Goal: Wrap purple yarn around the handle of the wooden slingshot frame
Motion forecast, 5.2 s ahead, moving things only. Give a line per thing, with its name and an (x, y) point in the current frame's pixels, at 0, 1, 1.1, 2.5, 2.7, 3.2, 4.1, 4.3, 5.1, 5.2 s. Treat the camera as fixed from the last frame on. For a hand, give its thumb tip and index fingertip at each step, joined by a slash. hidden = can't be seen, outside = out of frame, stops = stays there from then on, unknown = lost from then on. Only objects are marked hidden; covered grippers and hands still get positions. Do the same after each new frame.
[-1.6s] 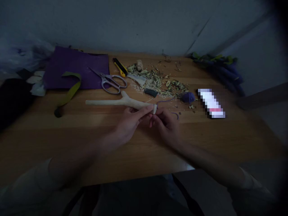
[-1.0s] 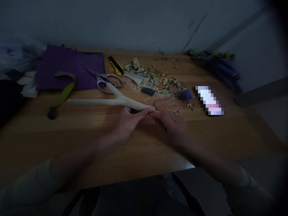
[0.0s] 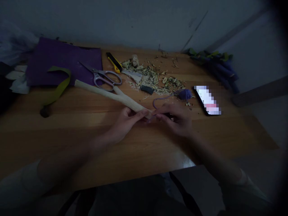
Y-shaped wooden slingshot frame: (122, 98) (123, 104) (123, 104) (124, 101) (125, 102) (141, 102) (141, 93) (141, 93) (114, 103) (114, 103)
left hand: (147, 111)/(148, 112) (151, 116)/(150, 114) (149, 115)/(149, 114) (149, 106)/(146, 111) (149, 107)/(151, 109) (144, 105)/(144, 96) (142, 94)/(133, 104) (141, 93)/(133, 102) (150, 116)/(143, 120) (149, 117)/(143, 120)
right hand: (156, 116)/(153, 117) (155, 109)/(154, 110) (153, 111)/(153, 113) (151, 123)/(146, 121) (152, 121)/(144, 118) (150, 119)/(145, 116) (153, 124)/(149, 125) (150, 128)/(146, 128) (168, 123)/(159, 128) (166, 118)/(158, 123)

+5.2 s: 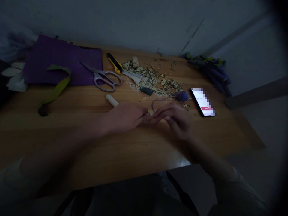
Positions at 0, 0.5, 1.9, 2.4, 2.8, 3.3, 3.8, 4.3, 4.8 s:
Y-shaped wooden slingshot frame: (115, 103) (117, 106) (103, 117) (94, 140) (96, 137) (104, 117) (107, 115) (111, 117) (112, 119)
left hand: (149, 117)/(142, 121) (147, 123)/(145, 123) (146, 115)/(140, 117) (146, 110)/(139, 117) (146, 107)/(138, 116) (147, 123)/(141, 127) (146, 128)/(141, 130) (153, 128)/(147, 124) (152, 128)/(151, 120)
right hand: (165, 118)/(158, 123) (159, 106)/(156, 113) (157, 120)/(151, 119) (163, 121)/(156, 119) (161, 125)/(153, 124) (155, 123)/(151, 121) (151, 125)/(149, 123) (152, 121)/(153, 122) (153, 120)/(154, 122)

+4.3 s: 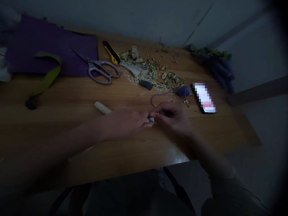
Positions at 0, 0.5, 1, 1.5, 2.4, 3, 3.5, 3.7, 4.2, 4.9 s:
Y-shaped wooden slingshot frame: (107, 111) (108, 114) (109, 113) (103, 146) (97, 152) (104, 111) (103, 142) (104, 138) (103, 140) (95, 143)
left hand: (151, 124)/(145, 119) (150, 123)/(150, 115) (152, 122)/(155, 110) (144, 106)/(141, 106) (144, 120)/(142, 122) (150, 125)/(144, 124) (149, 105)/(146, 104) (147, 102)/(143, 104) (147, 107)/(142, 111) (149, 125)/(142, 126)
right hand: (151, 116)/(151, 118) (152, 115)/(153, 118) (152, 115)/(148, 118) (153, 114)/(148, 111) (151, 118)/(147, 116) (149, 118)/(150, 118) (150, 111)/(150, 112) (153, 110)/(149, 109) (154, 116)/(148, 113) (150, 117)/(149, 118)

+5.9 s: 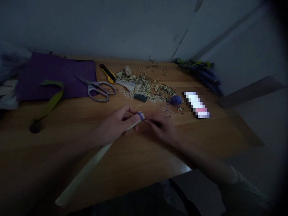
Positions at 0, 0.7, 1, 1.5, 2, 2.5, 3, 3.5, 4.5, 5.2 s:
Y-shaped wooden slingshot frame: (106, 148) (106, 151) (104, 151) (101, 156) (97, 153) (102, 149) (103, 148) (101, 152) (97, 153) (104, 145)
left hand: (142, 116)/(140, 118) (141, 120)/(136, 125) (142, 126)/(136, 130) (146, 135)/(139, 137) (147, 135)/(140, 136) (145, 118)/(143, 117) (142, 117)/(138, 120) (143, 126)/(137, 128) (147, 137)/(140, 137) (141, 116)/(141, 119)
right hand: (146, 122)/(141, 122) (147, 127)/(144, 125) (150, 128)/(145, 128) (147, 130)/(145, 129) (145, 128)/(145, 130) (148, 124)/(143, 126) (149, 126)/(145, 123) (150, 127)/(145, 124) (145, 128)/(146, 129) (149, 124)/(145, 122)

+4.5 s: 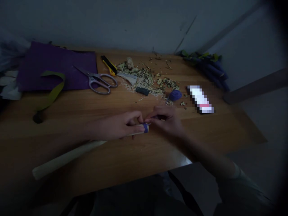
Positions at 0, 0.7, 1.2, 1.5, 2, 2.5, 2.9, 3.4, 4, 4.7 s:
Y-shaped wooden slingshot frame: (98, 143) (105, 135) (110, 134) (109, 134) (108, 141) (106, 140) (109, 137) (114, 129) (113, 135) (112, 127)
left hand: (148, 130)/(141, 129) (143, 108)/(143, 111) (144, 114)/(142, 117) (145, 118)/(141, 122) (149, 128)/(142, 131) (149, 129)/(144, 132) (148, 122)/(142, 128) (141, 109)/(143, 112) (142, 115)/(142, 116) (140, 106)/(140, 111)
right hand: (146, 121)/(147, 122) (151, 117)/(147, 115) (151, 118)/(149, 115) (152, 121)/(148, 118) (149, 122)/(149, 121) (148, 123)/(147, 125) (148, 121)/(149, 123) (152, 116)/(150, 115) (154, 119)/(151, 118) (155, 120)/(154, 119)

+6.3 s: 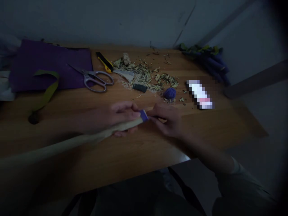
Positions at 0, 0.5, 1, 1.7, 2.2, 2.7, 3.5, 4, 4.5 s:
Y-shaped wooden slingshot frame: (104, 134) (103, 125) (92, 146) (90, 166) (95, 170) (91, 143) (92, 176) (93, 175) (94, 174)
ball of purple yarn: (170, 94) (169, 94) (169, 94) (164, 91) (171, 92) (179, 96) stops
left hand: (141, 114)/(139, 117) (133, 101)/(133, 109) (135, 114)/(134, 113) (128, 126)/(128, 130) (127, 127)/(125, 130) (134, 135)/(129, 139) (131, 132)/(127, 139) unknown
right hand: (147, 120)/(145, 121) (144, 129)/(141, 129) (147, 130)/(145, 135) (164, 99)/(162, 112) (168, 96)/(166, 83) (136, 131)/(133, 135) (151, 115)/(139, 104) (135, 133)/(130, 130) (139, 125)/(141, 126)

